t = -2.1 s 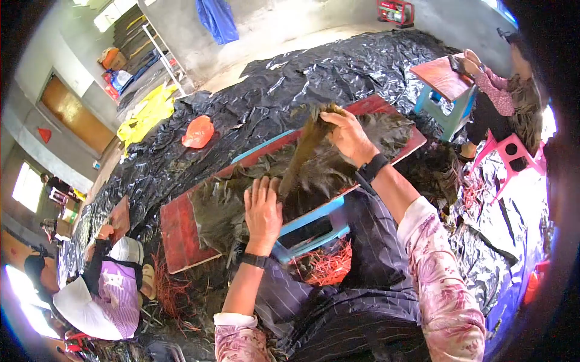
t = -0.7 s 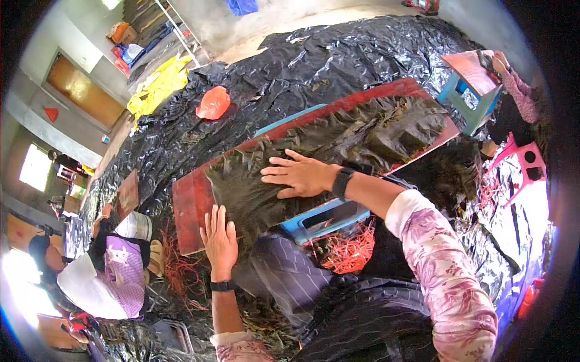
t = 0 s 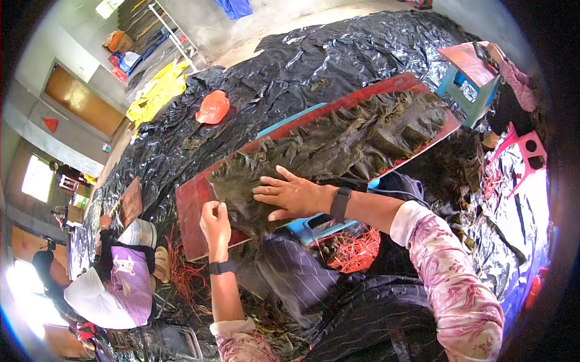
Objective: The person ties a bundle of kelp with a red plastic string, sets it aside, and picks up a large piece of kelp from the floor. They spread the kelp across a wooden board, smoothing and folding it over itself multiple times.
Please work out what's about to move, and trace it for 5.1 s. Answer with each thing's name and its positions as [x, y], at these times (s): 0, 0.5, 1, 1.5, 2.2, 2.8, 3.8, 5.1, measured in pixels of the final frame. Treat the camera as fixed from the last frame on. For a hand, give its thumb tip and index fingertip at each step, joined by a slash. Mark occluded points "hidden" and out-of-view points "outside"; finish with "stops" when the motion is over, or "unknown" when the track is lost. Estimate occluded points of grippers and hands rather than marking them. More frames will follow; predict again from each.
large dark green kelp sheet: [324, 152] [323, 153] [344, 144] [355, 142] [352, 141] [347, 144] [341, 147] [319, 157]
left hand: [221, 203]/[218, 205] [232, 225]/[223, 215] [239, 204]/[229, 190] [240, 193]/[226, 179] [254, 195]/[240, 180] [255, 195]/[241, 179] unknown
right hand: [270, 219]/[256, 196] [238, 212]/[225, 203] [256, 213]/[250, 188] [284, 215]/[275, 182] [329, 195]/[321, 161] [432, 111]/[439, 110] [428, 81]/[432, 79] [323, 165]/[323, 161]

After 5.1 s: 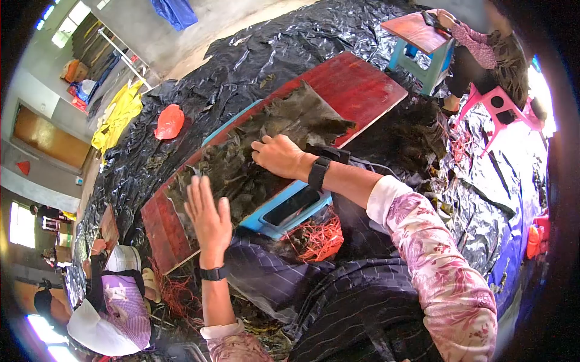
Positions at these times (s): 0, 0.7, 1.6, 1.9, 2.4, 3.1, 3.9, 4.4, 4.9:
large dark green kelp sheet: [258, 154] [251, 157] [236, 167] [238, 164] [232, 175] [221, 187] [254, 158] [258, 152] [253, 155]
left hand: [223, 198]/[203, 178] [239, 198]/[226, 176] [223, 217]/[211, 208] [211, 194]/[205, 190] [192, 189]/[190, 185] [216, 182]/[222, 175] [255, 169]/[250, 155] [285, 152]/[286, 148] [282, 172]/[270, 155]
right hand: [263, 161]/[264, 157] [258, 165]/[259, 159] [220, 176]/[219, 176] [217, 187]/[216, 184] [238, 160]/[232, 150] [213, 175]/[198, 159] [315, 59]/[310, 48] [344, 50]/[341, 38] [329, 47]/[324, 36]

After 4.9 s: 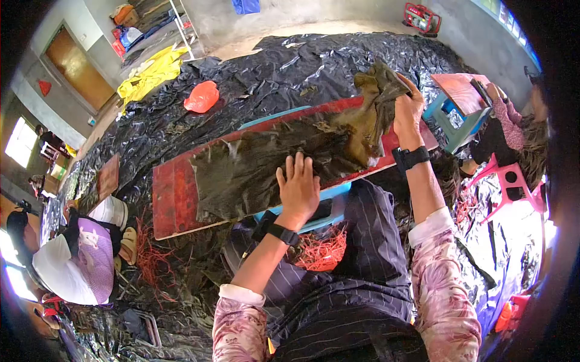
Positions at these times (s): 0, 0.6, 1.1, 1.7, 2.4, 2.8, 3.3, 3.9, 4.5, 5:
large dark green kelp sheet: [295, 152] [274, 166] [272, 160] [274, 163] [278, 163] [275, 163] [280, 160] [276, 160] [277, 167] [253, 168]
left hand: [314, 178]/[309, 158] [322, 202]/[323, 186] [275, 178]/[275, 161] [271, 178]/[271, 162] [268, 165]/[270, 156] [265, 192]/[265, 181] [295, 169]/[285, 146] [292, 173]/[284, 149] [277, 189]/[274, 167] [276, 189]/[270, 170]
right hand: [393, 82]/[392, 72] [288, 137]/[276, 125] [279, 182]/[274, 168] [287, 177]/[282, 163] [303, 157]/[301, 152] [296, 176]/[300, 161] [287, 183]/[285, 153] [298, 172]/[301, 142] [339, 141]/[346, 131] [300, 116]/[300, 122]

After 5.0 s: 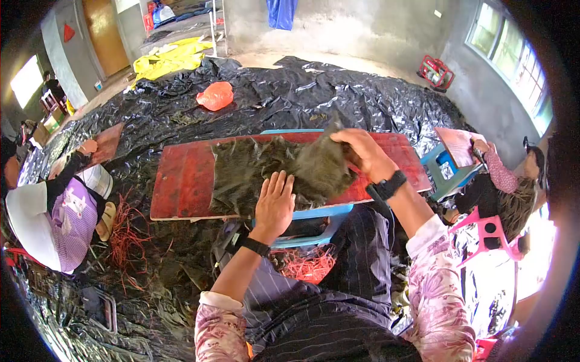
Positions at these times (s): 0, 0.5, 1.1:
large dark green kelp sheet: [279, 170] [244, 179] [241, 182]
left hand: [291, 195]/[290, 177] [292, 212]/[286, 209] [287, 230]/[284, 217]
right hand: [335, 135]/[333, 140] [225, 157]/[232, 159] [241, 145]/[243, 142]

